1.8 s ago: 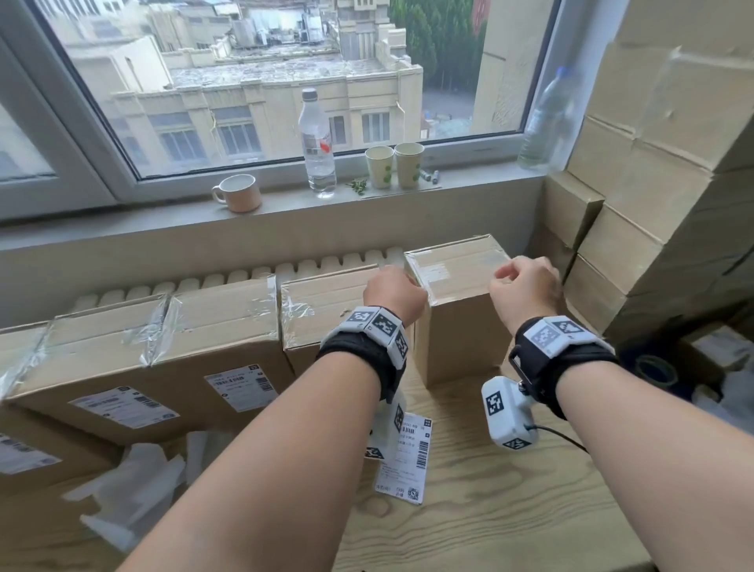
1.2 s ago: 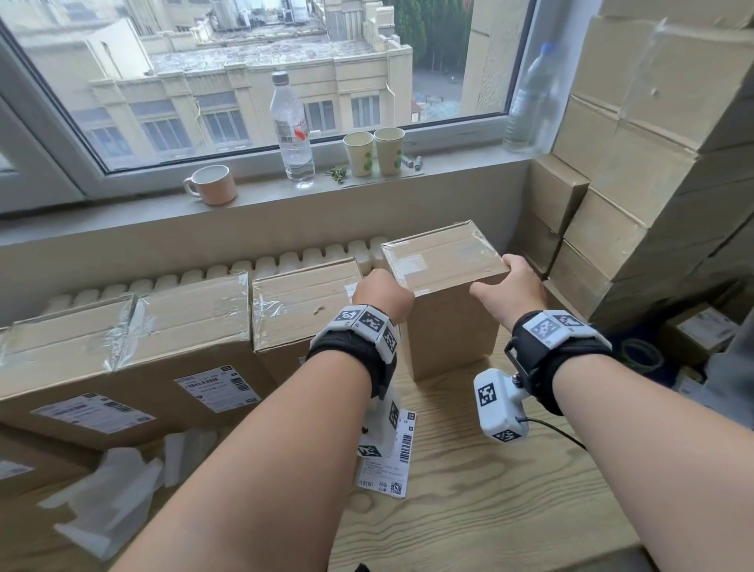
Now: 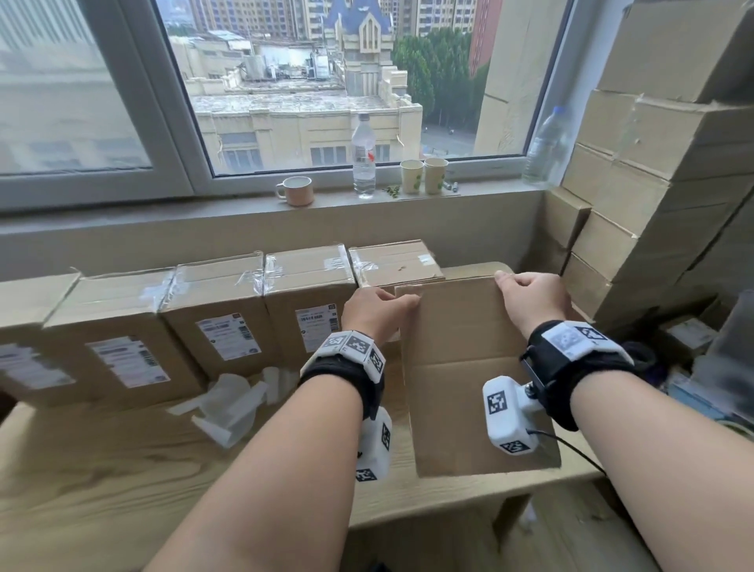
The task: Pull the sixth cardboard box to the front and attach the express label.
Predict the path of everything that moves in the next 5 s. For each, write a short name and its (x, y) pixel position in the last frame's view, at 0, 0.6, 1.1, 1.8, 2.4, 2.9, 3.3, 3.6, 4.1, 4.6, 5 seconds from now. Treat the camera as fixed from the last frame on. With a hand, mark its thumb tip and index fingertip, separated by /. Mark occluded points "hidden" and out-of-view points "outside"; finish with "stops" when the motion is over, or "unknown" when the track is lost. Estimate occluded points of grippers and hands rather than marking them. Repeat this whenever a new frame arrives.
brown cardboard box: (469, 372) (368, 434) (357, 426) (356, 437) (357, 440) (359, 438) (363, 432) stops
white express label: (434, 406) (434, 406) (434, 406) (437, 400) (429, 400) (430, 404) (423, 356) (407, 327) (396, 330) (402, 330) (390, 335)
left hand: (421, 294)/(404, 304) (320, 361)/(308, 372) (317, 378)/(298, 366) (347, 366)/(313, 362) (345, 368)/(315, 364) (347, 367)/(316, 364) (346, 348)/(343, 335) (370, 322)/(370, 333) (353, 340)/(357, 345) (359, 345)/(362, 349) (361, 340)/(364, 342)
right hand: (500, 272)/(499, 285) (394, 335)/(394, 354) (379, 346)/(386, 356) (419, 387)/(438, 380) (415, 398)/(440, 363) (439, 379)/(437, 371) (431, 336)/(430, 332) (420, 310)/(420, 305) (408, 313)/(408, 308) (409, 319)/(411, 309) (406, 325)/(407, 311)

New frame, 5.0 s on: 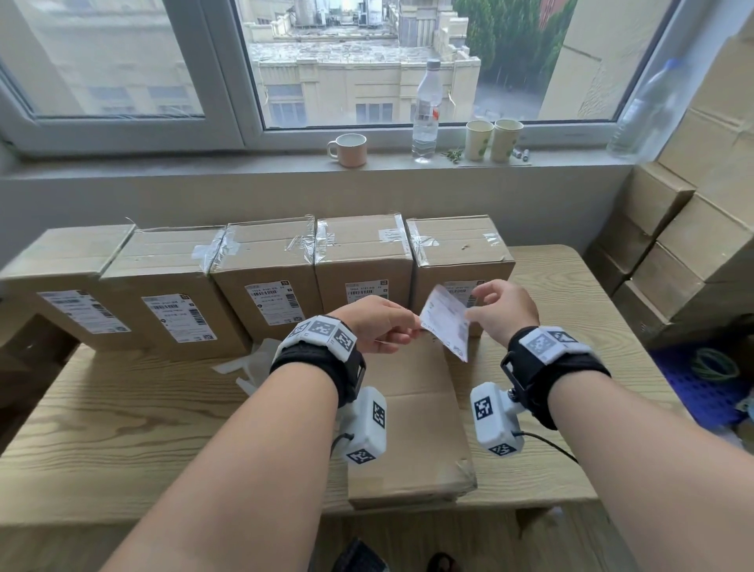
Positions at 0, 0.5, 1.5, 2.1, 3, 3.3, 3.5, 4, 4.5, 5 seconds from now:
white express label: (445, 321) (412, 339) (420, 316) (398, 300) (372, 300) (368, 317) (363, 303) (397, 340) (401, 365) (400, 382)
label backing paper: hidden hidden (407, 323) (335, 309) (311, 352) hidden hidden hidden hidden hidden
left hand: (419, 326)/(422, 329) (420, 320)/(423, 324) (400, 314)/(404, 311) (300, 313)/(301, 316) (324, 300)/(327, 309) (361, 273)/(354, 305) (357, 298)/(357, 309) (379, 340)/(378, 337) (387, 368)/(382, 362) (384, 392)/(367, 380)
right hand: (467, 312)/(470, 298) (416, 327)/(419, 322) (438, 303)/(431, 300) (422, 300)/(421, 274) (385, 298)/(384, 287) (377, 309)/(371, 296) (378, 318)/(374, 307) (432, 347)/(423, 344) (426, 371)/(423, 366) (428, 381)/(424, 376)

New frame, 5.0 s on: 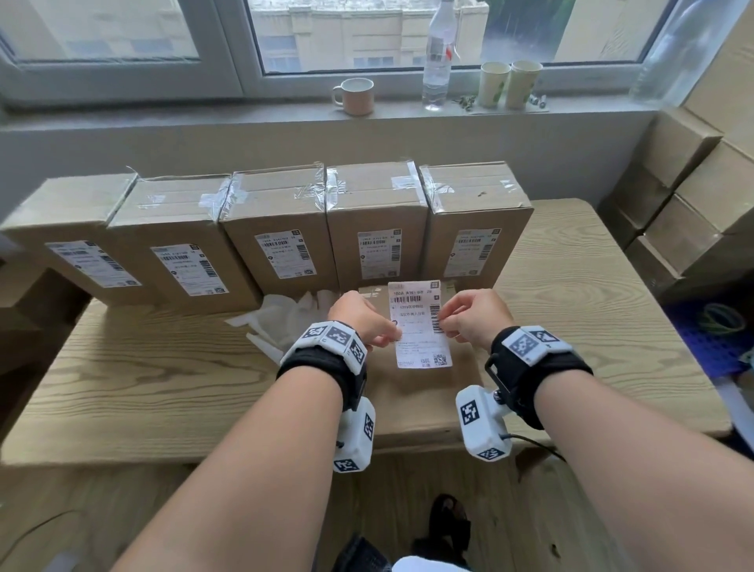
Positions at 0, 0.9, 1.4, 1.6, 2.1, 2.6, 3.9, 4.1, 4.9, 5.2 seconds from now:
brown cardboard box: (415, 370) (415, 370) (415, 370) (415, 370) (415, 370) (415, 370) (427, 370) (443, 367) (594, 289) (616, 269)
white express label: (418, 324) (417, 337) (416, 339) (417, 339) (415, 343) (415, 346) (423, 348) (441, 348) (605, 297) (635, 279)
taped cardboard box with label: (472, 224) (472, 224) (472, 224) (472, 224) (472, 224) (472, 224) (472, 224) (472, 224) (472, 224) (482, 202)
left hand: (401, 337)/(384, 325) (404, 340)/(387, 336) (407, 340)/(383, 333) (408, 341)/(382, 329) (404, 313)/(366, 282) (400, 304)/(361, 285) (398, 361)/(370, 349) (405, 340)/(383, 349) (559, 214)/(532, 274) (593, 216)/(566, 258)
right hand: (443, 327)/(440, 322) (430, 337)/(435, 332) (424, 336)/(437, 331) (421, 331)/(443, 328) (420, 314)/(451, 276) (420, 298)/(452, 281) (449, 367)/(461, 356) (466, 330)/(487, 339) (705, 214)/(681, 258) (723, 203)/(692, 237)

